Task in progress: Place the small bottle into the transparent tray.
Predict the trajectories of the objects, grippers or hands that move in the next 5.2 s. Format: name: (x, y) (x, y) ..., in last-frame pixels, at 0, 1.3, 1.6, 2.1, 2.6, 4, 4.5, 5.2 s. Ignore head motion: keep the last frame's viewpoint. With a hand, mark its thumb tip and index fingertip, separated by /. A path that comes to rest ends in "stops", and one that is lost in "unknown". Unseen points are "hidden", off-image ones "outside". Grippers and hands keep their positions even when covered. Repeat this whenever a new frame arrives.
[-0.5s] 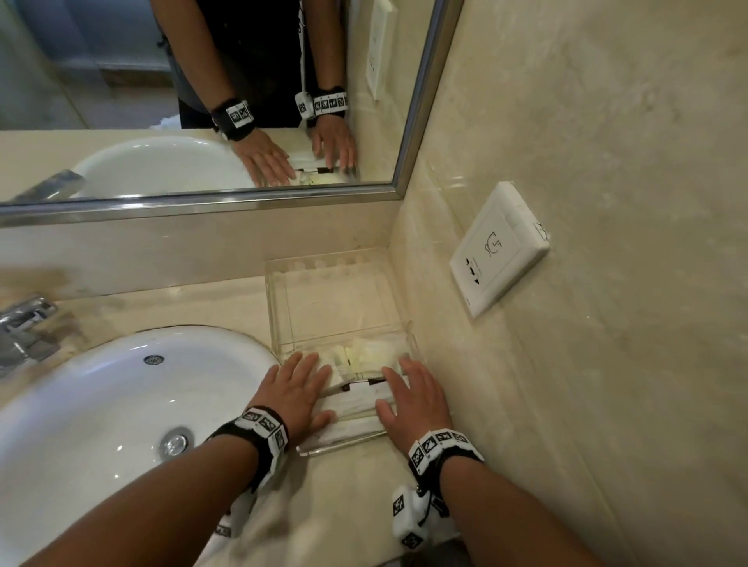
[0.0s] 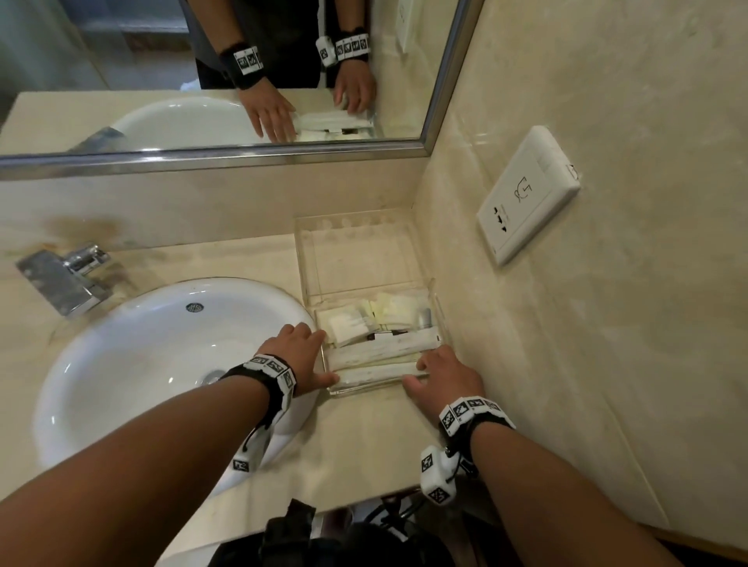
transparent tray of toiletries: (379, 343) (377, 340) (375, 338) (373, 330) (373, 322) (364, 292) (363, 291) (365, 281)
left hand: (339, 375)/(322, 335) (336, 389)/(333, 373) (334, 385)/(331, 369) (334, 378)/(328, 362) (330, 367)/(327, 352) (320, 330)/(319, 315) (320, 330)/(319, 315) (321, 323)/(313, 303)
right hand: (406, 375)/(419, 366) (422, 373)/(426, 367) (419, 371)/(423, 366) (416, 362)/(421, 357) (416, 351)/(419, 347) (398, 323)/(411, 291) (404, 326)/(407, 287) (404, 318)/(408, 289)

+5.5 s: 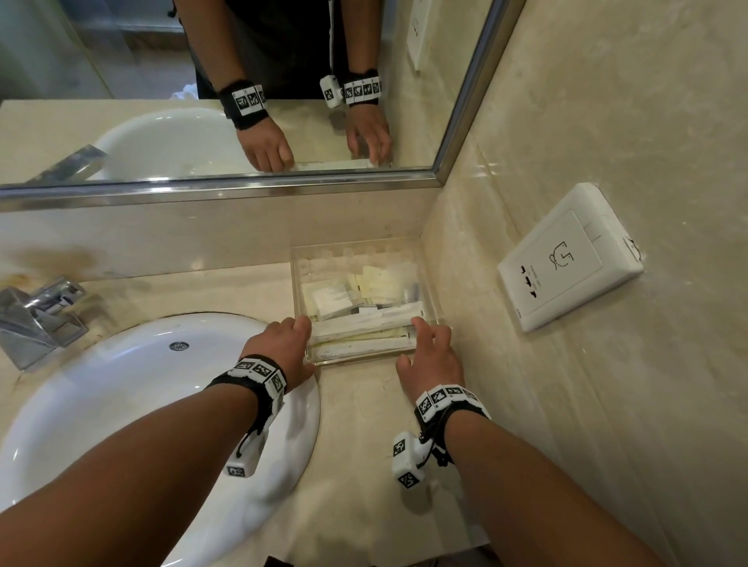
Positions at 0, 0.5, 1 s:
transparent tray of toiletries: (366, 316) (364, 303) (362, 294)
left hand: (315, 364)/(304, 334) (313, 350)/(305, 324) (310, 340)/(304, 323)
right hand: (407, 358)/(417, 321) (410, 348)/(419, 314) (407, 341)/(411, 314)

